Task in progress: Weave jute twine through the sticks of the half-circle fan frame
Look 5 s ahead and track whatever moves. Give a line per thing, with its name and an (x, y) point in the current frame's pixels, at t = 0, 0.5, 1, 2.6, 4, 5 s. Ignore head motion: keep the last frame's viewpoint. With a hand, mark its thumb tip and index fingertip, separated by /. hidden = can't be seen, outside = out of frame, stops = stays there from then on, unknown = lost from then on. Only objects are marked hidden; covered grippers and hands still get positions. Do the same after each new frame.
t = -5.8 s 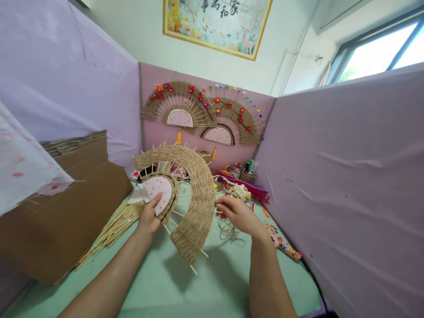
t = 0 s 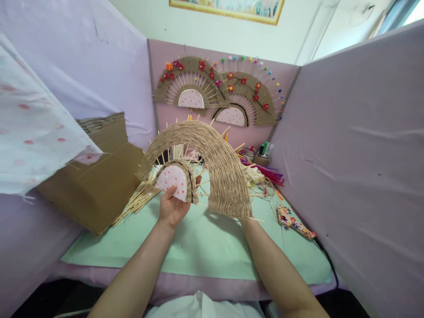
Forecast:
half-circle woven fan frame: (195, 159) (196, 157) (192, 155) (190, 156) (191, 149) (194, 154)
jute twine strand: hidden hidden (251, 194) hidden (257, 195) (255, 206)
left hand: (177, 186)/(188, 174) (178, 186)/(188, 173) (176, 186)/(184, 171) (182, 190)/(190, 176) (187, 175)/(184, 168) (191, 178)/(190, 169)

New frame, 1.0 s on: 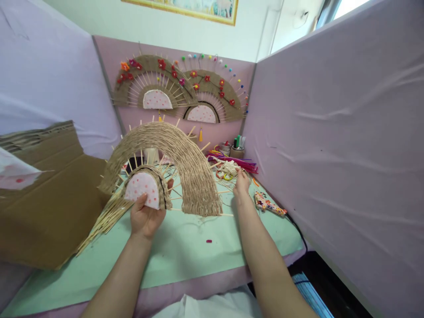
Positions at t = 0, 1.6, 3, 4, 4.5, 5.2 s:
jute twine strand: (229, 187) hidden (229, 188) (229, 198) (228, 201) (228, 203)
left hand: (147, 195)/(155, 178) (154, 198)/(161, 181) (160, 181)/(157, 174) (166, 183)/(164, 174) stops
right hand: (238, 166)/(228, 166) (192, 158)/(190, 160) (218, 165)/(210, 166) (234, 179)/(231, 178) (228, 183)/(222, 182) (227, 193)/(221, 194)

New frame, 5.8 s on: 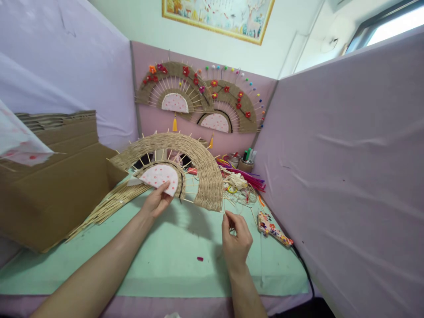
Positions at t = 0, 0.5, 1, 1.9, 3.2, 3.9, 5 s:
half-circle woven fan frame: (172, 158) (173, 159) (174, 163) (180, 178) (181, 199) (180, 204) (179, 205)
jute twine strand: (230, 224) (220, 232) (219, 230) (226, 251) (221, 260) (221, 261) (223, 236)
left hand: (168, 183)/(167, 173) (167, 183)/(167, 174) (167, 184)/(167, 174) (166, 193)/(169, 183) (161, 206)/(167, 199) (196, 250)/(205, 255) (193, 249)/(199, 247)
right hand: (226, 219)/(225, 213) (222, 218)/(220, 215) (223, 218)/(226, 220) (219, 232)/(219, 238) (209, 244)/(207, 249) (208, 244)/(205, 249) (211, 246)/(208, 245)

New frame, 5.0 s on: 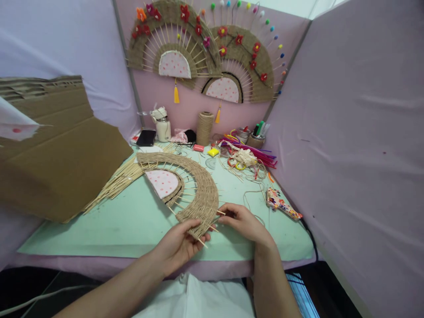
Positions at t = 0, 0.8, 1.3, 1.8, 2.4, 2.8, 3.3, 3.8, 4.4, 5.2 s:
half-circle woven fan frame: (185, 181) (183, 182) (182, 183) (182, 183) (182, 183) (181, 183) (182, 184) (184, 184) (191, 180) (177, 135)
jute twine strand: (232, 210) (237, 190) (220, 188) (221, 192) (227, 225) (224, 223) (221, 213) (222, 223) (223, 218) (211, 150)
left hand: (202, 221)/(208, 219) (197, 230)/(202, 226) (194, 230)/(200, 227) (193, 230)/(198, 226) (193, 230)/(199, 227) (193, 231)/(199, 226) (192, 231)/(198, 228) (169, 220)/(186, 219) (162, 187)/(166, 180) (151, 150)/(158, 142)
right hand: (220, 219)/(217, 218) (242, 183)/(240, 184) (222, 179)/(220, 181) (222, 186)/(221, 186) (222, 223)/(222, 221) (219, 222)/(219, 227) (219, 206)/(218, 209) (218, 201)/(221, 204) (222, 199)/(224, 203) (205, 146)/(208, 149)

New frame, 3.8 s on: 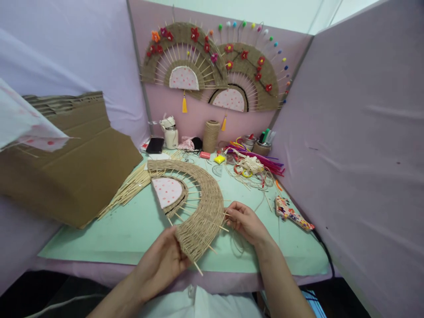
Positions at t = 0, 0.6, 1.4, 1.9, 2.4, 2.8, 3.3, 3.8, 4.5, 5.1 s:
half-circle woven fan frame: (193, 192) (200, 188) (187, 143) (187, 147) (186, 152) (191, 157) (192, 158) (194, 162) (196, 167) (191, 182)
jute twine strand: (232, 231) (233, 226) (221, 159) (228, 161) (229, 162) (232, 161) (232, 159) (236, 157) (240, 156) (236, 157)
left hand: (180, 227)/(196, 227) (172, 194)/(175, 187) (163, 157)/(168, 150) (161, 159)/(167, 152) (159, 159)/(164, 152) (161, 162)/(167, 156) (160, 162)/(166, 155) (161, 163)/(169, 158) (163, 167)/(170, 159) (158, 172)/(165, 164)
right hand: (228, 209)/(230, 212) (232, 207)/(234, 211) (215, 155)/(218, 158) (226, 154)/(221, 153) (227, 154)/(224, 151) (230, 153)/(230, 152) (230, 149)/(229, 148) (236, 143)/(235, 145) (240, 145)/(239, 145) (235, 149)/(235, 150)

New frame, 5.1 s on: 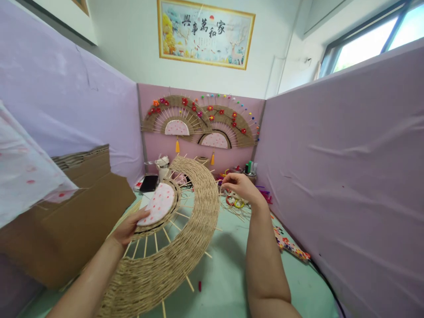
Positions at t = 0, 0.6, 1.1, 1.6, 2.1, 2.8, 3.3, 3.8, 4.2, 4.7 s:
half-circle woven fan frame: (185, 221) (190, 231) (191, 229) (196, 239) (203, 246) (200, 243) (197, 242) (202, 249) (204, 251) (205, 258)
jute twine strand: (225, 193) (228, 194) (230, 192) (230, 189) (233, 185) (227, 177) (224, 176) (228, 179) (229, 179) (225, 178)
left hand: (154, 213)/(161, 203) (157, 221)/(164, 206) (157, 223)/(166, 208) (161, 227)/(170, 211) (169, 234)/(180, 219) (165, 231)/(178, 217) (166, 230)/(178, 213) (169, 235)/(181, 217) (169, 236)/(181, 219) (171, 239)/(185, 225)
right hand: (222, 186)/(223, 186) (225, 187)/(225, 184) (225, 188)/(224, 187) (229, 185)/(228, 182) (233, 186)/(232, 178) (236, 172)/(226, 181) (221, 177)/(223, 180) (229, 178)/(229, 179) (228, 180)/(230, 180) (226, 180)/(227, 176)

